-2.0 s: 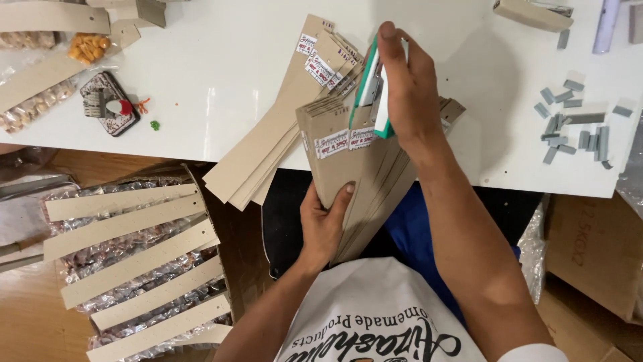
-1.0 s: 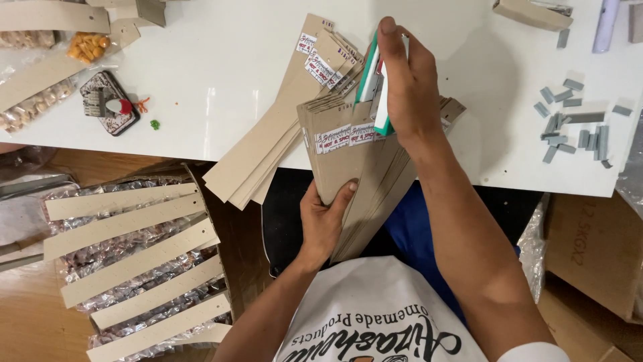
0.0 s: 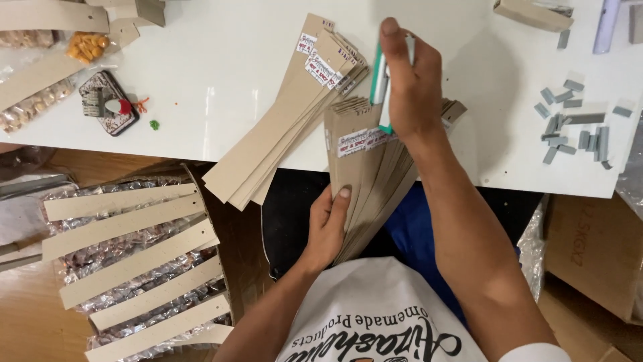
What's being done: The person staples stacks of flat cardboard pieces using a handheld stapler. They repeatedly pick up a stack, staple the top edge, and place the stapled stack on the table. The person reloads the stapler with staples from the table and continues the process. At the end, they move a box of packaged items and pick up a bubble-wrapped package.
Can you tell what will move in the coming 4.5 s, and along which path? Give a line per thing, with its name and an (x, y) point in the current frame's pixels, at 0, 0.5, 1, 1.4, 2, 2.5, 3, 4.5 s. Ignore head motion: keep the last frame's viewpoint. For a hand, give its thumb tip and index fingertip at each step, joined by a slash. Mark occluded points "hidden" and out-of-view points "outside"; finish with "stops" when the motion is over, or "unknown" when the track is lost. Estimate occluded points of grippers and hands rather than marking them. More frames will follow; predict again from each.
left hand: (345, 190)/(362, 183) (357, 185)/(350, 168) (352, 186)/(350, 170) (359, 189)/(363, 181) (347, 184)/(356, 176) (359, 185)/(356, 169) (351, 182)/(350, 168) (348, 178)/(354, 176)
right hand: (387, 27)/(391, 76) (380, 27)/(374, 66) (396, 28)/(380, 62) (383, 22)/(395, 74) (406, 17)/(389, 57) (385, 19)/(399, 68) (385, 23)/(378, 63) (386, 26)/(382, 62)

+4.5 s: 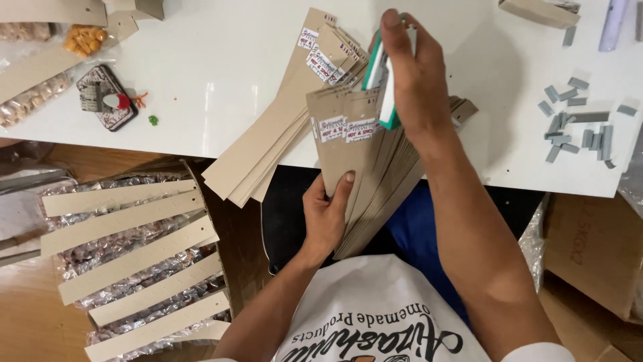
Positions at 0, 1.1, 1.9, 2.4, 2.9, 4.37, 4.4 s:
green and white stapler: (382, 75) (385, 74) (383, 72) (378, 74) (373, 75) (364, 79) (364, 79)
left hand: (349, 176)/(354, 175) (347, 179)/(357, 185) (347, 178)/(356, 189) (357, 181)/(361, 191) (355, 178)/(354, 165) stops
right hand: (390, 23)/(385, 59) (397, 16)/(408, 62) (394, 18)/(388, 59) (380, 17)/(396, 67) (381, 15)/(388, 63) (371, 22)/(369, 64) (370, 22)/(369, 64)

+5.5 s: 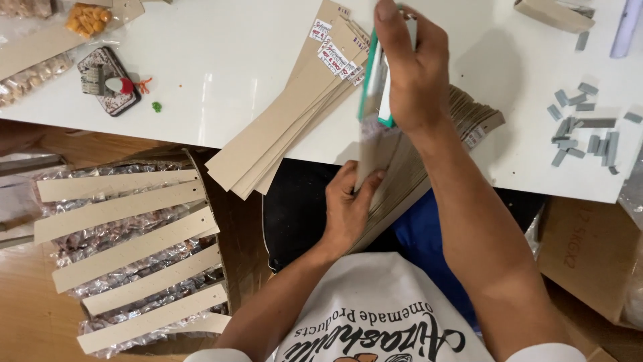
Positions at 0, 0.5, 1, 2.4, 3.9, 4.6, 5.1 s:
green and white stapler: (378, 74) (459, 221) (433, 218) (376, 208) (471, 73) (441, 73) (432, 77)
stack of labeled cardboard strips: (399, 169) (418, 153) (313, 108) (201, 93) stops
stack of labeled cardboard strips: (289, 108) (289, 108) (289, 108) (329, 171) (368, 177) stops
left hand: (380, 174)/(378, 190) (390, 207)/(362, 164) (328, 182)/(283, 132) (325, 209)/(315, 182) (375, 173)/(379, 165) (374, 185)/(367, 161) (377, 188)/(368, 166)
right hand: (382, 12)/(390, 63) (460, 198)/(452, 211) (437, 189)/(410, 196) (361, 219)/(368, 207) (493, 37)/(475, 45) (465, 30)/(435, 52) (460, 30)/(452, 79)

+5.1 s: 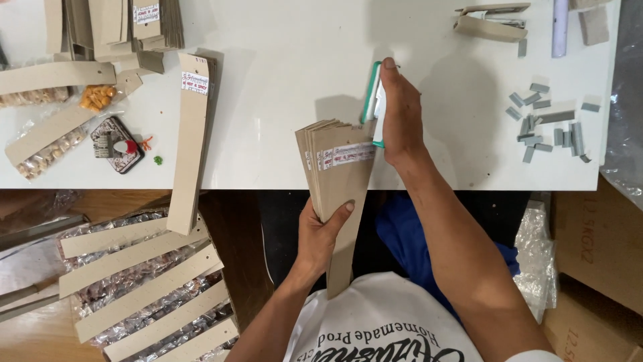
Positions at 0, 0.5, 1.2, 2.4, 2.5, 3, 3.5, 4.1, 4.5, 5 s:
green and white stapler: (375, 103) (370, 100) (363, 104) (350, 106) (350, 107) (357, 104) (353, 107) (354, 106) (358, 106) (345, 111)
left hand: (351, 205)/(344, 186) (339, 202)/(330, 183) (343, 204)/(347, 192) (341, 203)/(335, 186) (343, 203)/(337, 187) (340, 202)/(336, 184) (349, 203)/(342, 185) (342, 201)/(340, 186) (339, 205)/(350, 197) (347, 202)/(340, 187)
right hand: (387, 62)/(393, 102) (385, 58)/(373, 90) (370, 61)/(377, 104) (358, 61)/(350, 101) (357, 63)/(359, 105) (368, 59)/(362, 96) (364, 59)/(358, 100) (362, 62)/(356, 97) (363, 60)/(371, 107) (348, 63)/(361, 106)

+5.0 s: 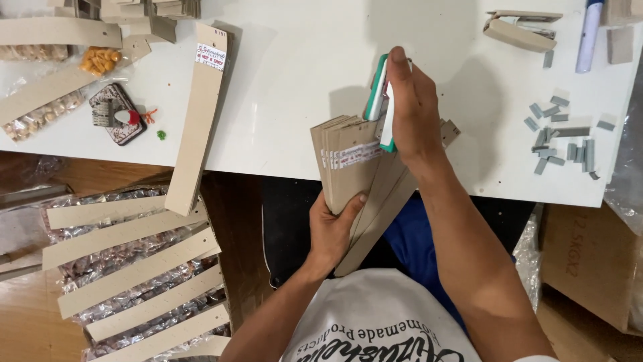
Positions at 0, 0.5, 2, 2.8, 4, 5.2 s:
green and white stapler: (382, 102) (384, 103) (384, 97) (378, 102) (366, 105) (374, 103)
left hand: (363, 197)/(356, 181) (358, 196)/(352, 179) (354, 197)/(352, 182) (354, 198)/(362, 198) (351, 195)/(347, 179) (343, 196)/(350, 206)
right hand: (396, 51)/(397, 99) (401, 54)/(397, 98) (401, 45)/(383, 89) (386, 51)/(405, 99) (371, 56)/(373, 97) (382, 56)/(385, 97)

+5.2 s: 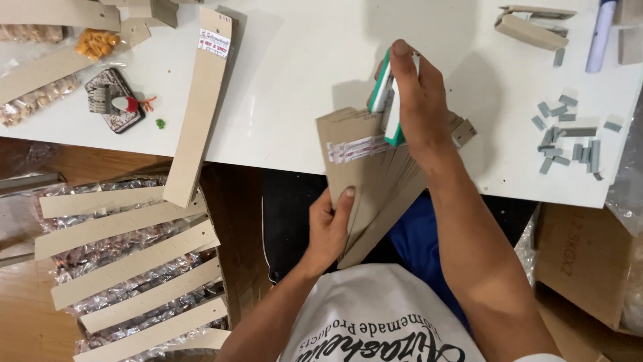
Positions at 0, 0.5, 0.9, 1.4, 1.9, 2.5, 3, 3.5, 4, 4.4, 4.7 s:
green and white stapler: (387, 96) (381, 103) (378, 101) (383, 100) (377, 103) (373, 103) (386, 96) (377, 98) (364, 101) (375, 95) (368, 96)
left hand: (349, 191)/(355, 202) (357, 194)/(359, 188) (353, 190)/(349, 177) (343, 194)/(357, 188) (360, 194)/(359, 182) (353, 191)/(353, 176) (348, 189)/(351, 176) (351, 195)/(359, 180) (353, 189)/(351, 173) (342, 193)/(357, 181) (354, 188)/(353, 174)
right hand: (399, 46)/(398, 90) (387, 50)/(402, 99) (388, 51)/(367, 89) (392, 47)/(403, 96) (385, 49)/(400, 98) (383, 49)/(378, 92) (400, 47)/(385, 76) (383, 41)/(398, 94) (372, 46)/(369, 91) (385, 41)/(389, 87) (379, 40)/(383, 88)

